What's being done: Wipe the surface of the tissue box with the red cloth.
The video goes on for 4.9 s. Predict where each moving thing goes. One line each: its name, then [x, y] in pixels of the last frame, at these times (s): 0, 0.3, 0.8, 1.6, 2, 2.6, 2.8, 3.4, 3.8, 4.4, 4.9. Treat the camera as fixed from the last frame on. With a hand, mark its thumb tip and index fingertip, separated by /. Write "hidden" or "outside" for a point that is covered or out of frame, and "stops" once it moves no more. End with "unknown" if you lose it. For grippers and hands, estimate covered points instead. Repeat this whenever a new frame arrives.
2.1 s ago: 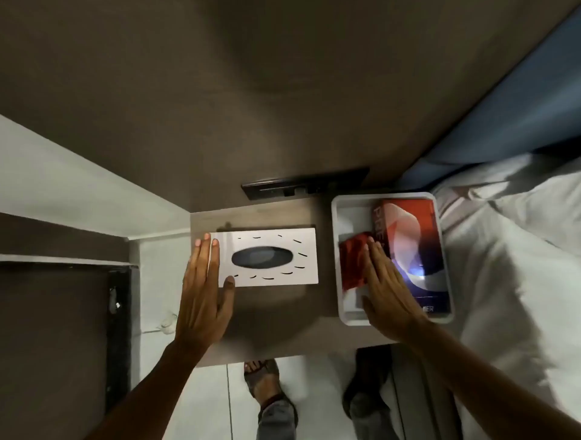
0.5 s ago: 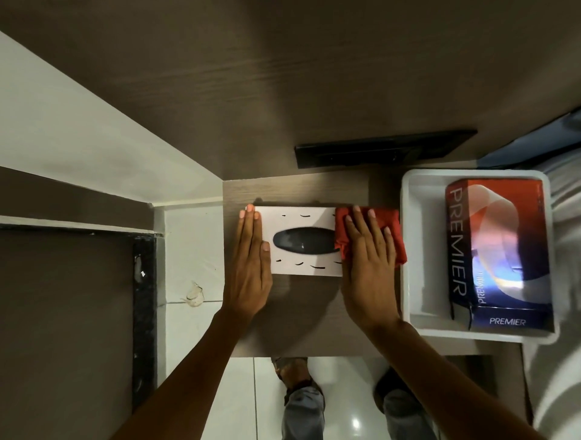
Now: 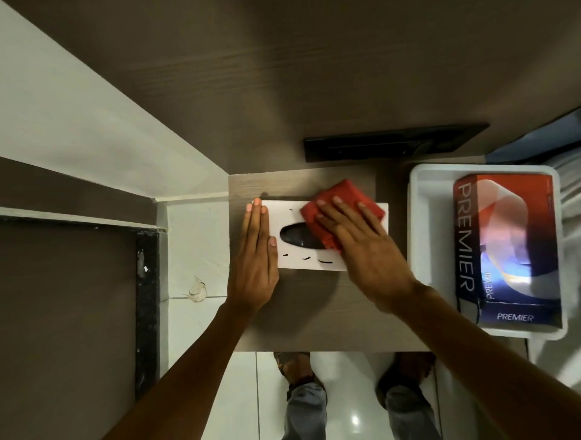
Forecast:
red cloth: [341, 213] [316, 207] [376, 243] [347, 264] [323, 256] [319, 252] [321, 252] [318, 251] [320, 256] [351, 259] [444, 243]
right hand: [344, 249]/[328, 209] [308, 238]/[295, 200] [366, 278]/[358, 241] [339, 298]/[323, 260] [328, 292]/[298, 255] [328, 286]/[293, 259] [332, 285]/[294, 262] [326, 280]/[291, 262] [329, 286]/[292, 268] [365, 298]/[330, 267] [452, 267]/[460, 237]

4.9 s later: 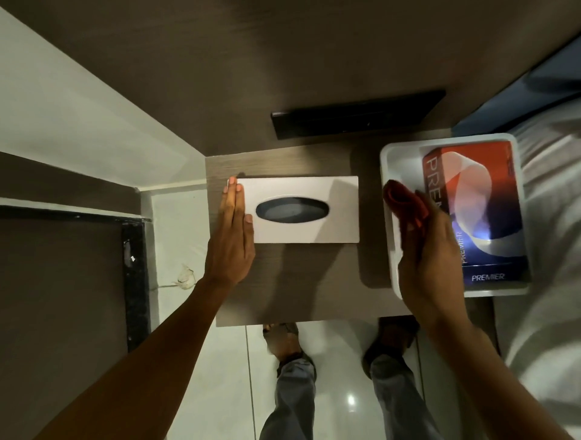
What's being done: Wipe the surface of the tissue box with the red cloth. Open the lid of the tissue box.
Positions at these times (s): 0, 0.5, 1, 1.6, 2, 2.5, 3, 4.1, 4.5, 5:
red cloth: [406, 205] [416, 202] [416, 225] stops
white tissue box lid with oval slot: [292, 210] [292, 210] [292, 210] [297, 211] [296, 211] [298, 217] [300, 220] [299, 221] [301, 223] [304, 270]
left hand: [250, 213]/[238, 186] [252, 213]/[240, 186] [253, 214]/[240, 186] [263, 207]/[243, 204] [263, 206]/[240, 208] [269, 214]/[250, 216] [270, 214]/[249, 211] [268, 212]/[244, 211] [267, 217]/[248, 211] [266, 265]/[233, 252]
right hand: [413, 227]/[421, 199] [431, 238]/[442, 195] [408, 248]/[411, 210] [326, 197]/[356, 197] [323, 206]/[356, 199] [323, 209]/[356, 202] [326, 212]/[357, 204] [325, 208]/[355, 202] [326, 212]/[360, 201] [335, 266]/[371, 244]

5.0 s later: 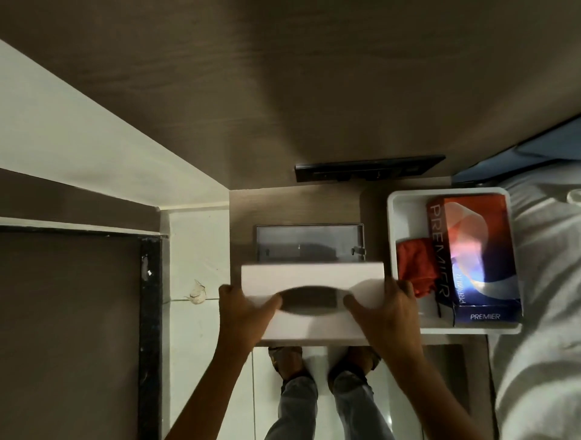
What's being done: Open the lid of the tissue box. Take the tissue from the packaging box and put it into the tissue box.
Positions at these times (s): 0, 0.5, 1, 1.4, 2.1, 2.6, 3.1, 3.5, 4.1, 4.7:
white tissue box lid with oval slot: [313, 300] [312, 324] [304, 313] [310, 312] stops
red and blue Premier packaging box: [474, 259] [474, 259] [474, 259] [474, 259] [475, 258] [478, 250] [493, 248] [485, 245] [473, 238] [475, 251]
stack of white tissues: hidden hidden hidden hidden hidden hidden [497, 290] [471, 286] [573, 374] [422, 340]
left hand: [281, 297]/[251, 283] [286, 323]/[259, 313] [288, 326]/[251, 303] [456, 322]/[467, 290] [480, 329]/[494, 292] [479, 306]/[494, 289] [522, 280]/[523, 264] [521, 277]/[520, 262] [512, 296]/[512, 275] [349, 296]/[364, 304]
right hand: [344, 302]/[376, 282] [336, 323]/[368, 299] [350, 327]/[378, 295] [477, 372]/[504, 342] [495, 359]/[514, 336] [510, 356]/[526, 332] [523, 314]/[521, 280] [487, 303]/[483, 264] outside [497, 363]/[482, 347]

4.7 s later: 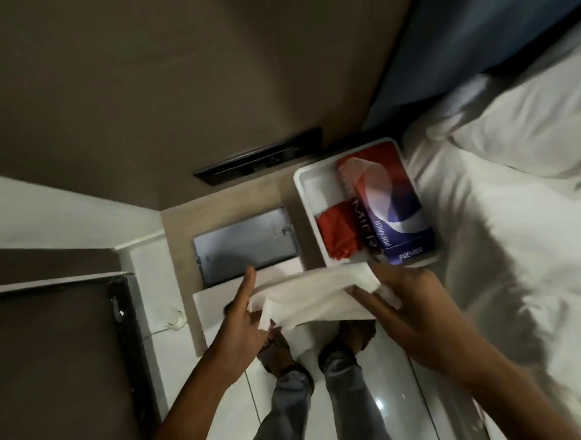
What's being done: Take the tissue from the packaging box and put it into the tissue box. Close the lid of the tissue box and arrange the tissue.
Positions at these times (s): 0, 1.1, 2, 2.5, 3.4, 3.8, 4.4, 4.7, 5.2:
white tissue box lid with oval slot: [252, 304] [252, 304] [250, 303] [259, 313] [233, 246] stops
stack of white tissues: [320, 295] [225, 245] [210, 247] stops
left hand: [249, 276]/[278, 280] [207, 246]/[208, 254] [213, 324]/[203, 317] [226, 321]/[205, 318] [198, 252]/[184, 257] [200, 250]/[186, 256] [206, 254]/[185, 252] [206, 254]/[181, 251] [204, 258]/[184, 254]
right hand: [345, 291]/[332, 281] [269, 224]/[273, 219] [284, 297]/[303, 275] [280, 310]/[306, 287] [251, 235]/[277, 221] [253, 236]/[281, 218] [248, 239]/[275, 219] [249, 237]/[280, 214] [247, 237]/[280, 219]

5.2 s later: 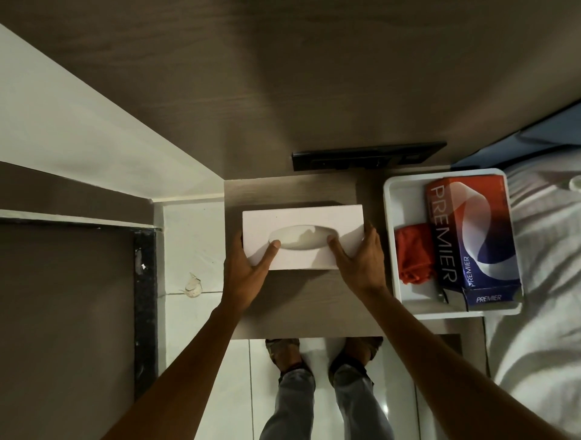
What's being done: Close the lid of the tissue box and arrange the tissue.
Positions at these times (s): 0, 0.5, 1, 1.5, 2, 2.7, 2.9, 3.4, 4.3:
left hand: [275, 243]/[251, 232] [276, 255]/[251, 247] [276, 264]/[253, 250] [275, 249]/[253, 252] [276, 245]/[252, 248] [276, 240]/[249, 241] [276, 241]/[251, 241] [274, 240]/[249, 236] [276, 241]/[250, 247]
right hand: [329, 236]/[363, 224] [330, 241]/[363, 235] [330, 242]/[359, 237] [330, 245]/[364, 235] [334, 238]/[370, 231] [336, 231]/[366, 222] stops

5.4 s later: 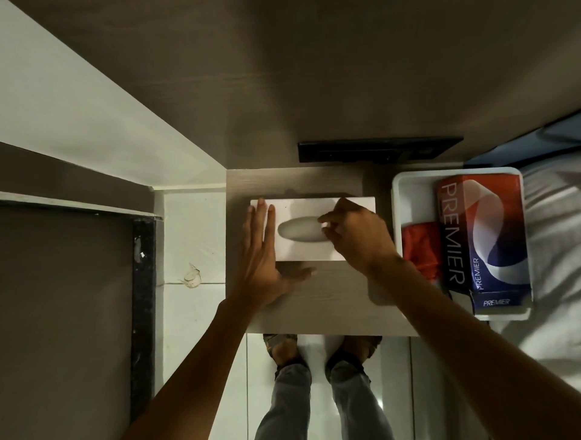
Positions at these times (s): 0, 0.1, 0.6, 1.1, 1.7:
stack of white tissues: [307, 230] [304, 230] [302, 231] [304, 239] [311, 247]
left hand: [314, 265]/[270, 208] [317, 271]/[272, 210] [312, 261]/[271, 207] [307, 259]/[274, 207] [303, 257]/[266, 209]
right hand: [322, 230]/[322, 217] [318, 230]/[318, 219] [328, 233]/[320, 220] [329, 268]/[332, 257] [318, 282]/[327, 265]

